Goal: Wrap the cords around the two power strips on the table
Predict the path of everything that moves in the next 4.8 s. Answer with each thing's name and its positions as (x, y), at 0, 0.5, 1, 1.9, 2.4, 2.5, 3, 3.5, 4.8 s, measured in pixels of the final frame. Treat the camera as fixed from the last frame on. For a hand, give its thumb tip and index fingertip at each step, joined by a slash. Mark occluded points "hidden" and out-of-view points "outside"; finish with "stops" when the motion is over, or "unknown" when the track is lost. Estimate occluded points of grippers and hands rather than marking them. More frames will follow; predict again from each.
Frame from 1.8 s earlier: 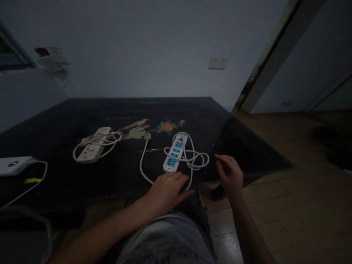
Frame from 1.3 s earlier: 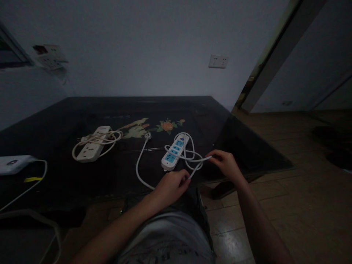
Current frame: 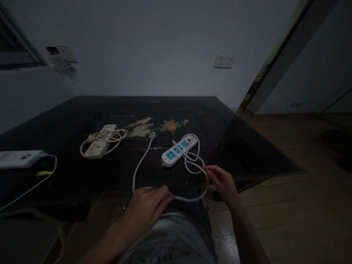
white power strip with blue sockets: (179, 150) (178, 149) (179, 150) (178, 149) (177, 147) (179, 144) (182, 138) (176, 142) (166, 162)
left hand: (171, 197)/(170, 202) (177, 205)/(182, 204) (156, 139)/(151, 136) (149, 138)/(150, 138) (163, 177)/(164, 181) (164, 178)/(164, 183) (169, 176)/(168, 176) (162, 161)/(158, 148) (161, 151)/(167, 149)
right hand: (206, 171)/(202, 171) (202, 171)/(200, 171) (199, 175)/(198, 175) (190, 153)/(185, 138) (185, 157)/(182, 144) (187, 155)/(184, 142) (188, 152)/(188, 138) (179, 159)/(184, 141) (171, 149)/(170, 150)

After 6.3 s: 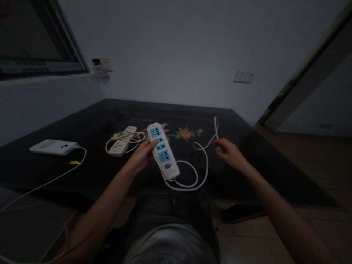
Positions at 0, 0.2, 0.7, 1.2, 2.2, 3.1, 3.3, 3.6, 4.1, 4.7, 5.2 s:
white power strip with blue sockets: (163, 151) (164, 149) (166, 144) (165, 144) (188, 150) (163, 145) (166, 149) (169, 151) (172, 155) stops
left hand: (159, 141)/(161, 141) (158, 142)/(158, 139) (156, 139)/(157, 135) (152, 139)/(156, 132) (161, 164)/(155, 148) (166, 142)/(167, 144) (169, 146)/(167, 147) (170, 147)/(167, 149) (173, 151)/(170, 153) (158, 146)/(159, 140) (157, 139)/(158, 142)
right hand: (218, 150)/(212, 144) (217, 157)/(209, 149) (212, 161)/(206, 155) (223, 169)/(218, 167) (210, 153)/(211, 145) (184, 198)/(182, 183) (188, 199)/(184, 191) (195, 198)/(190, 199) (210, 182)/(209, 182) (246, 118)/(250, 119) (264, 16)/(265, 19)

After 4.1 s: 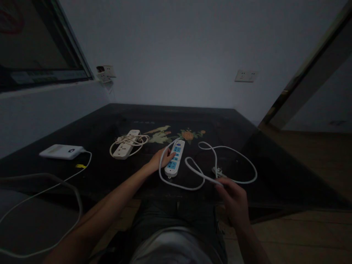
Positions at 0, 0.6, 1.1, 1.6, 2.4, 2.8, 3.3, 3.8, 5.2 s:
left hand: (176, 153)/(172, 155) (160, 149)/(162, 143) (159, 142)/(161, 144) (193, 155)/(196, 149) (171, 132)/(174, 134) (165, 133)/(170, 136) (153, 129)/(156, 132) (158, 137)/(160, 137) (161, 152)/(161, 145)
right hand: (214, 184)/(212, 184) (247, 118)/(251, 119) (261, 17)/(262, 20) outside (252, 12)/(252, 25) (223, 81)/(226, 83) unknown

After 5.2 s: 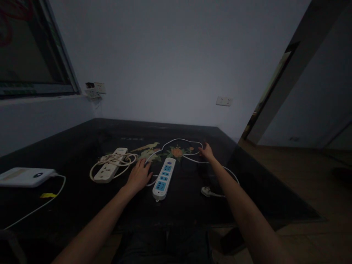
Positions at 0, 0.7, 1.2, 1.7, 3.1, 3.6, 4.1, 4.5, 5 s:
white power strip with blue sockets: (164, 178) (164, 178) (166, 178) (173, 173) (144, 259) (143, 204) (150, 193) (154, 193) (149, 194)
left hand: (150, 172)/(150, 164) (153, 168)/(156, 165) (164, 177)/(163, 178) (173, 188)/(169, 173) outside/(144, 231) (148, 208)/(147, 191) (151, 198)/(152, 186) (153, 200)/(156, 187) (143, 191)/(151, 184)
right hand: (197, 147)/(198, 145) (194, 176)/(191, 169) (176, 185)/(174, 176) (175, 186)/(179, 173) (185, 185)/(183, 188) (196, 147)/(185, 155) (147, 225)/(151, 233) (149, 231)/(151, 244) (158, 216)/(150, 208)

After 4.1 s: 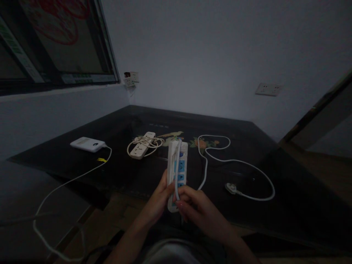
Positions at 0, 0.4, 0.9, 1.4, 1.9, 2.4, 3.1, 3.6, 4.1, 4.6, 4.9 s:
white power strip with blue sockets: (177, 175) (181, 176) (176, 176) (176, 177) (178, 178) (180, 181) (192, 190) (184, 180) (160, 160) (157, 187) (171, 176)
left hand: (177, 179)/(178, 169) (180, 181)/(181, 171) (170, 171)/(176, 168) (171, 173)/(173, 165) (176, 176)/(178, 170) (177, 178)/(182, 176) (194, 197)/(192, 180) (181, 187)/(182, 172) (158, 170)/(156, 155) (150, 187)/(155, 176) (169, 170)/(176, 169)
right hand: (175, 201)/(177, 208) (175, 207)/(176, 218) (184, 197)/(176, 188) (184, 198)/(175, 187) (187, 197)/(175, 189) (185, 203)/(178, 192) (202, 165)/(201, 151) (202, 182)/(196, 160) (190, 205)/(183, 216) (199, 112)/(203, 114) (182, 105)/(183, 118)

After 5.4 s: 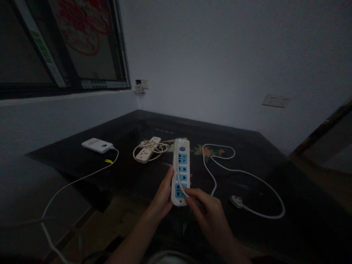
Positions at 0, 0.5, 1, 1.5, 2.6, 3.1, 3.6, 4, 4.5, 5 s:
white power strip with blue sockets: (181, 172) (183, 174) (185, 177) (186, 178) (191, 177) (190, 178) (186, 174) (177, 167) (176, 167) (211, 195)
left hand: (174, 166)/(185, 169) (177, 171)/(184, 169) (185, 177)/(186, 171) (186, 178)/(190, 176) (189, 183)/(189, 177) (187, 183)/(190, 178) (180, 180)/(184, 176) (171, 171)/(176, 170) (170, 172)/(175, 171) (185, 201)/(195, 189)
right hand: (187, 199)/(181, 192) (189, 211)/(184, 201) (189, 211)/(182, 202) (190, 207)/(182, 198) (203, 204)/(209, 207) (208, 206)/(208, 210) (218, 199)/(222, 207) (219, 183)/(223, 189) (225, 178)/(230, 183) (222, 172)/(227, 174)

